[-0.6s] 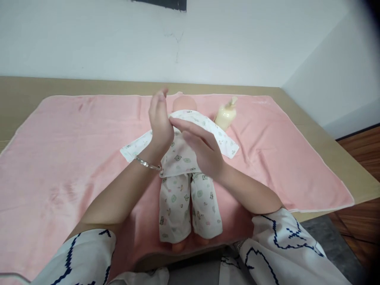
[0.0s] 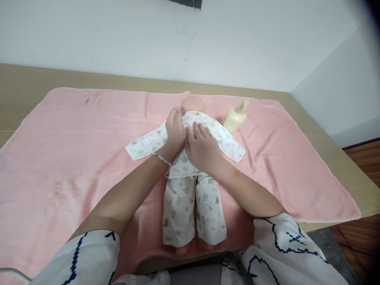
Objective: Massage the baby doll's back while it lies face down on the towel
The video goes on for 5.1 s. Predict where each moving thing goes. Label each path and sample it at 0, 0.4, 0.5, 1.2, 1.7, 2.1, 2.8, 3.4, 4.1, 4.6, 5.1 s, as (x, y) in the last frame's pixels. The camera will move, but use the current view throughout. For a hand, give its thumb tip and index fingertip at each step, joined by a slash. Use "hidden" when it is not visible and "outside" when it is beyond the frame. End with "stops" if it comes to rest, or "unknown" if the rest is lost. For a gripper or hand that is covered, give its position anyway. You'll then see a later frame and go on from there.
left hand: (177, 108)/(185, 110) (179, 109)/(186, 111) (180, 110)/(186, 111) (190, 127)/(189, 117) (193, 127)/(191, 119) (193, 127)/(192, 120) (191, 128)/(190, 119) (190, 128)/(188, 119) (192, 130)/(194, 125) (193, 131)/(189, 122) (189, 130)/(185, 118)
right hand: (189, 139)/(191, 124) (193, 130)/(198, 118) (190, 135)/(188, 122) (196, 125)/(198, 116) (196, 130)/(195, 119) (197, 133)/(197, 123) (196, 136)/(194, 127) (197, 129)/(195, 117) (197, 130)/(195, 119) (198, 130)/(195, 117) (196, 136)/(193, 124)

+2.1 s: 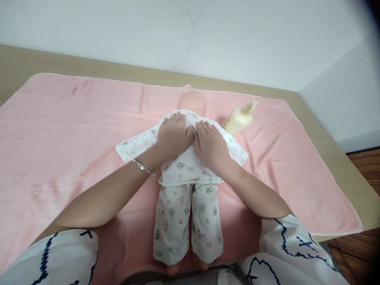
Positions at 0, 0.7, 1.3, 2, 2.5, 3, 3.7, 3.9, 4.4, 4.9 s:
left hand: (193, 128)/(192, 119) (190, 129)/(190, 118) (190, 129)/(188, 118) (191, 131)/(193, 125) (193, 132)/(188, 122) (188, 131)/(184, 117) (187, 127)/(186, 119) (187, 128)/(185, 118) (192, 135)/(189, 122) (188, 131)/(189, 127)
right hand: (196, 135)/(197, 123) (196, 139)/(193, 127) (197, 130)/(196, 116) (197, 132)/(195, 118) (198, 132)/(195, 116) (196, 139)/(192, 125) (193, 140)/(191, 127) (194, 132)/(193, 118) (195, 131)/(193, 116) (193, 144)/(194, 129)

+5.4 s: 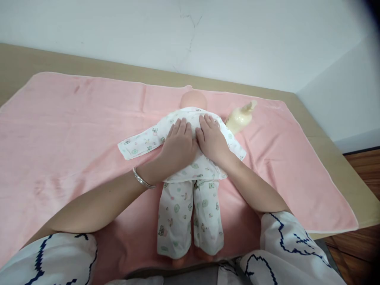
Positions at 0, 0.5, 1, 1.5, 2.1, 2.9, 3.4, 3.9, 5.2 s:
left hand: (194, 140)/(190, 125) (196, 144)/(190, 130) (192, 134)/(188, 123) (190, 131)/(188, 119) (190, 131)/(188, 123) (184, 125)/(187, 118) (185, 123)/(186, 118) (186, 124)/(186, 115) (238, 106)/(237, 107)
right hand: (198, 130)/(201, 118) (197, 130)/(199, 117) (199, 137)/(197, 125) (195, 141)/(196, 129) (197, 134)/(194, 118) (200, 127)/(197, 114) (194, 133)/(193, 119) (195, 134)/(193, 117) unknown

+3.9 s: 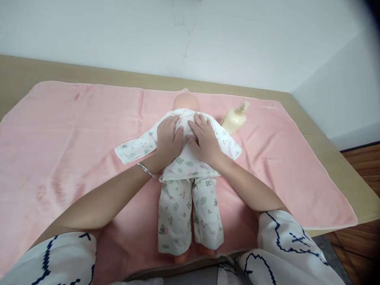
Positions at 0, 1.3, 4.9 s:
left hand: (182, 126)/(182, 118) (230, 107)/(231, 108) (190, 123)/(192, 114)

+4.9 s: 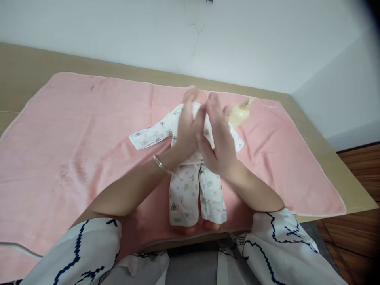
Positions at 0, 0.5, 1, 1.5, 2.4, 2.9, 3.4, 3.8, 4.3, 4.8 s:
left hand: (202, 112)/(203, 105) (188, 111)/(193, 107) (188, 111)/(192, 108) (188, 114)/(193, 110) (187, 114)/(190, 109) (193, 122)/(190, 111) (197, 123)/(196, 114) (197, 122)/(195, 112) stops
right hand: (204, 135)/(205, 96) (195, 124)/(192, 111) (194, 127)/(188, 115) (192, 136)/(186, 122) (192, 136)/(187, 123) (200, 125)/(204, 115) (201, 122)/(203, 111) (201, 120)/(201, 110) (202, 121)/(200, 112) (200, 125)/(197, 116)

